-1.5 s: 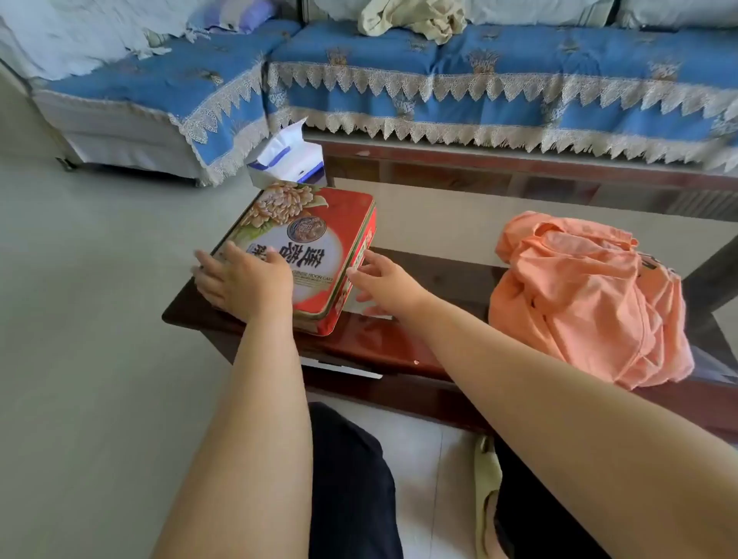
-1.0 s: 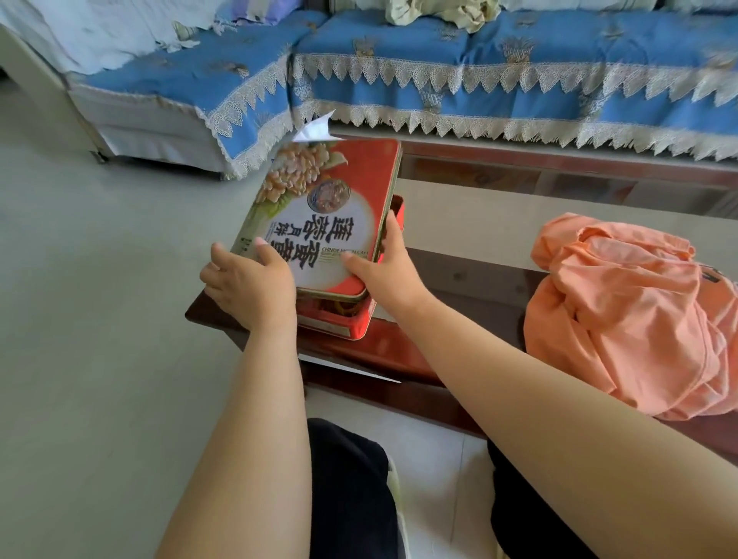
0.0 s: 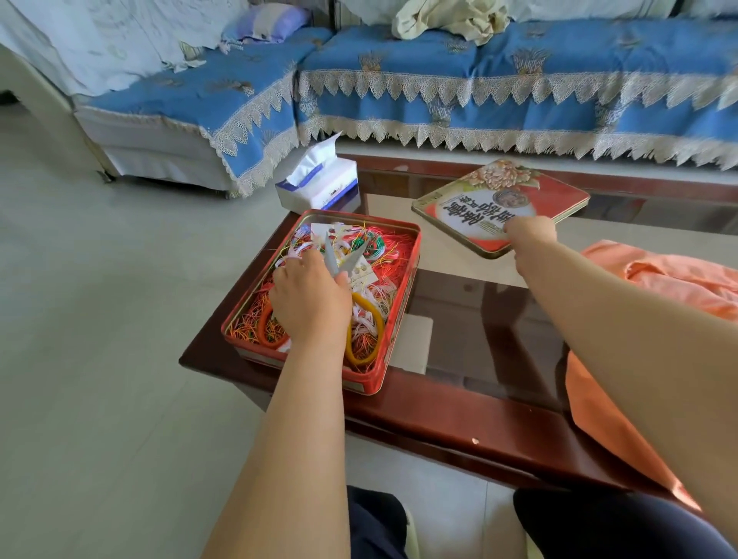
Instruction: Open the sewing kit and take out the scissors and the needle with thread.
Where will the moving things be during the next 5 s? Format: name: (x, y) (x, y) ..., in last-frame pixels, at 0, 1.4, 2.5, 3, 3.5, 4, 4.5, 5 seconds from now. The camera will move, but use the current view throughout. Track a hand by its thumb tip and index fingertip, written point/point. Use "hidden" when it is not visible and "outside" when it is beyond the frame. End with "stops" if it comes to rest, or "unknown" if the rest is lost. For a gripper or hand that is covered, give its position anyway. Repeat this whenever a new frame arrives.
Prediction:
scissors with orange and yellow handles: (330, 290) (320, 264) (493, 222) (497, 228) stops
wooden needle case body: hidden hidden hidden (344, 361) (388, 303) (458, 307) (486, 315) (488, 317)
wooden needle case cap: hidden hidden hidden hidden (409, 297) (481, 297) (503, 309) (512, 310)
left hand: (341, 268)/(314, 256) (321, 221)/(330, 226) (323, 347)/(321, 358) (345, 343)/(324, 359) (399, 279)/(387, 295) (443, 272)/(455, 322) (480, 280)/(488, 328) (480, 278)/(487, 328)
right hand: (509, 225)/(519, 223) (339, 269)/(339, 273) (496, 223)/(497, 220) (398, 269)/(394, 248) (413, 256)/(405, 304) (490, 264)/(477, 289) (504, 291)/(490, 300) (510, 299)/(506, 296)

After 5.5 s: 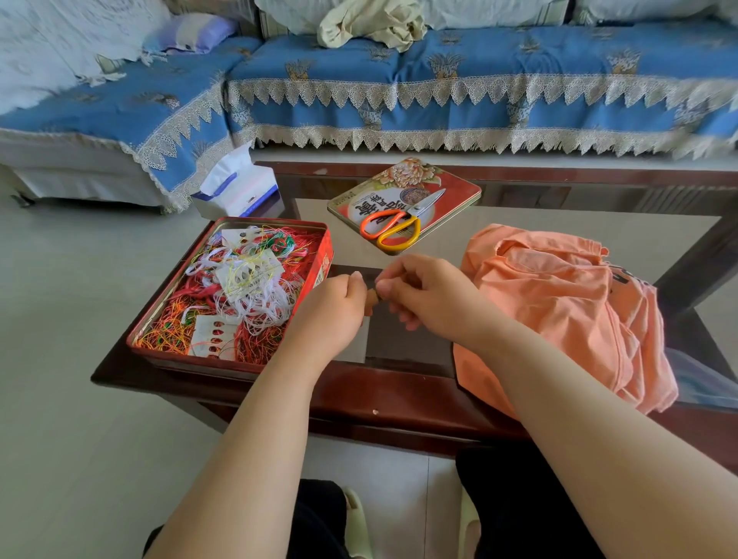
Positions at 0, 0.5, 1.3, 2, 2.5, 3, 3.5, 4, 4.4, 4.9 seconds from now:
wooden needle case body: (368, 299) (370, 297) (362, 290) (365, 281) (366, 275) (364, 257) (386, 272) (386, 276) (387, 282) (395, 293)
wooden needle case cap: (386, 290) (386, 289) (421, 269) (433, 261) (442, 251) (468, 235) (427, 229) (425, 261) (418, 267) (417, 286)
silver sewing needle: hidden hidden (377, 284) (387, 271) (391, 257) (424, 231) (396, 254) (389, 257) (396, 262) hidden
left hand: (355, 267)/(365, 306) (354, 263)/(363, 299) (344, 260)/(355, 295) (349, 249)/(355, 285) (352, 246)/(382, 283) (370, 258)/(392, 265) (393, 277)/(411, 272) (393, 282)/(395, 266) (399, 285)/(402, 276) (403, 296)/(405, 282)
right hand: (377, 280)/(380, 293) (378, 257)/(386, 301) (420, 257)/(399, 265) (394, 247)/(402, 271) (402, 230)/(401, 246) (438, 212)/(438, 238) (424, 222)/(410, 236) (412, 275)/(410, 256) (409, 274)/(405, 257) (403, 264)/(428, 292)

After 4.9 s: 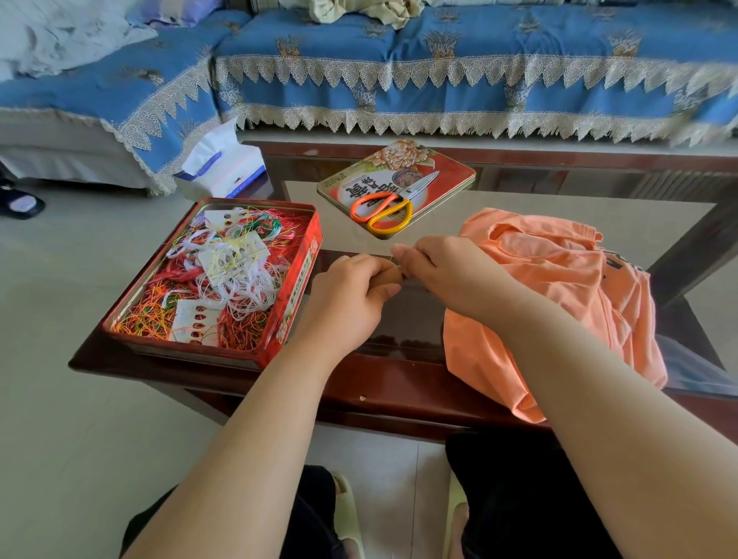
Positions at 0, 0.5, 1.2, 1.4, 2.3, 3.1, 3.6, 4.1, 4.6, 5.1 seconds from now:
wooden needle case body: (384, 277) (387, 275) (380, 277) (383, 283) (377, 280) (374, 282) (325, 278) (234, 345) stops
wooden needle case cap: (407, 270) (410, 268) (411, 266) (409, 274) (401, 271) (391, 274) (349, 274) hidden hidden hidden
silver sewing needle: hidden hidden (385, 260) (387, 263) (380, 260) (377, 261) (263, 213) (208, 204) (233, 188) (260, 171)
left hand: (393, 280)/(395, 265) (392, 278)/(396, 266) (387, 281)/(391, 267) (391, 285)/(393, 271) (386, 283)/(386, 271) (382, 286)/(385, 279) (275, 224)/(283, 220) (222, 216)/(224, 210) (297, 213)/(291, 215) (277, 212)/(277, 225)
right hand: (393, 246)/(418, 276) (396, 238)/(409, 286) (411, 233)/(417, 273) (401, 265)/(409, 277) (398, 249)/(408, 270) (396, 263)/(407, 284) (355, 272)/(365, 280) (238, 294)/(259, 276) (330, 244)/(332, 253) (318, 249)/(323, 262)

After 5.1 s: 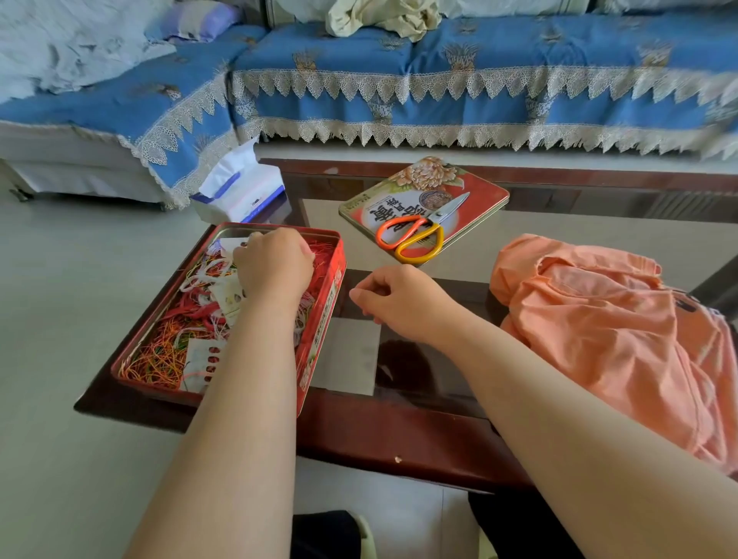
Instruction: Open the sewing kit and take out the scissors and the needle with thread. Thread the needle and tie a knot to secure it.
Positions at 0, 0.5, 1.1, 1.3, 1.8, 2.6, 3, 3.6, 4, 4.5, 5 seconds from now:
silver sewing needle: (288, 204) (325, 184) (524, 200) (602, 202) (649, 204) (489, 180) (569, 192) (551, 199) (556, 203) (572, 262) (613, 226)
yellow thread strand: hidden (354, 198) (557, 211) (620, 218) (632, 320) (565, 239) (541, 342) (552, 323) (589, 231) (632, 219) (620, 258)
left hand: (300, 240)/(299, 253) (342, 196)/(347, 203) (548, 216)/(558, 216) (631, 217)/(638, 221) (719, 238)/(711, 233) (499, 177)/(511, 185) (590, 201)/(592, 207) (572, 207)/(574, 214) (570, 208)/(587, 218) (588, 247)/(577, 216) (626, 241)/(621, 227)
right hand: (348, 287)/(352, 299) (370, 223)/(358, 214) (555, 227)/(534, 217) (616, 223)/(603, 219) (692, 276)/(681, 286) (629, 260)/(604, 298) outside/(684, 187) (564, 255)/(569, 221) (595, 234)/(600, 235) (641, 218)/(635, 225) (637, 224)/(652, 224)

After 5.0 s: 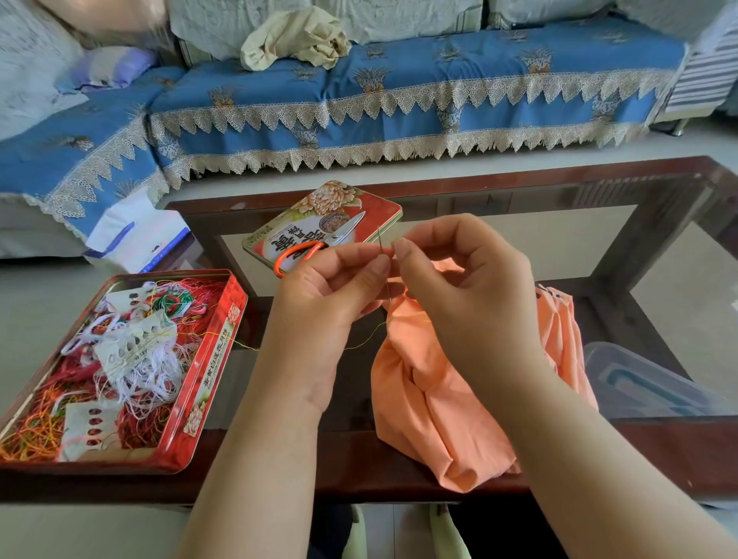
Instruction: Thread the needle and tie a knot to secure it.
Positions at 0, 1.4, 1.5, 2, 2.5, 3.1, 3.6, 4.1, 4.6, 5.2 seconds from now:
silver sewing needle: (382, 249) (382, 247) (381, 247) (383, 250) (387, 249) (384, 261) (386, 275) (390, 281) (357, 267) (351, 307)
yellow thread strand: (389, 277) (386, 278) (386, 280) (386, 282) (389, 277) (386, 263) (389, 271) (427, 252) (405, 270) (376, 323)
left hand: (388, 262)/(394, 248) (385, 262)/(394, 250) (385, 262)/(393, 248) (386, 263)/(394, 251) (392, 265)/(397, 251) (393, 264)/(399, 250) (381, 266)/(396, 261) (388, 277)/(395, 279) (367, 274)/(366, 243) (356, 303)/(368, 264)
right hand: (401, 245)/(401, 246) (396, 248)/(399, 246) (394, 248)/(397, 245) (395, 247)/(397, 246) (398, 248)/(400, 246) (394, 247)/(395, 241) (389, 254)/(389, 258) (457, 214)/(441, 219) (462, 229)/(464, 241) (446, 238)/(442, 252)

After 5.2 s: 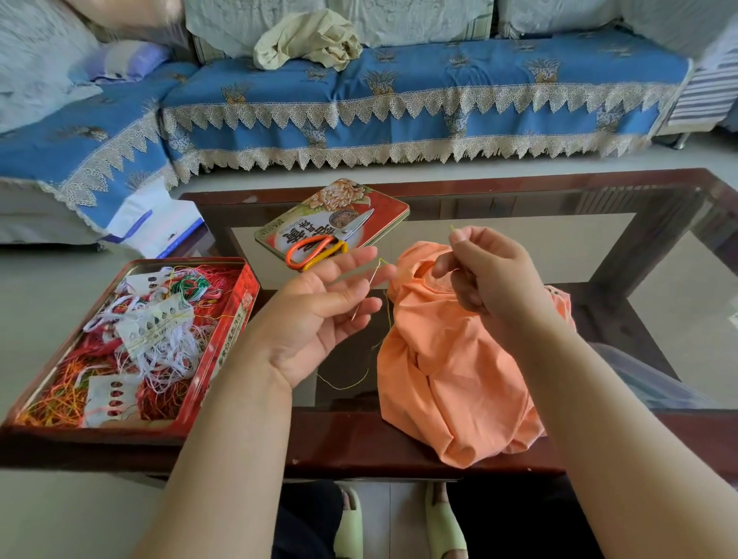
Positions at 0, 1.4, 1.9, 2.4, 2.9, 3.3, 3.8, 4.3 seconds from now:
silver sewing needle: (366, 290) (351, 305) (350, 295) (363, 414) (370, 395) (373, 391) (385, 378) (367, 396)
yellow thread strand: (387, 308) (380, 317) (375, 313) (412, 339) (396, 326) (395, 305) (374, 301) (431, 336)
left hand: (371, 286)/(382, 252) (363, 300)/(354, 264) (359, 293)/(344, 260) (395, 399)/(389, 364) (371, 269)/(408, 329) (367, 271)/(394, 283) (248, 285)/(257, 273) (359, 243)/(384, 236)
right hand: (454, 232)/(451, 244) (458, 265)/(454, 274) (415, 300)/(413, 316) (400, 270)/(401, 279) (409, 266)/(412, 283) (411, 274)/(424, 290) (468, 300)/(467, 317) (460, 222)/(459, 229)

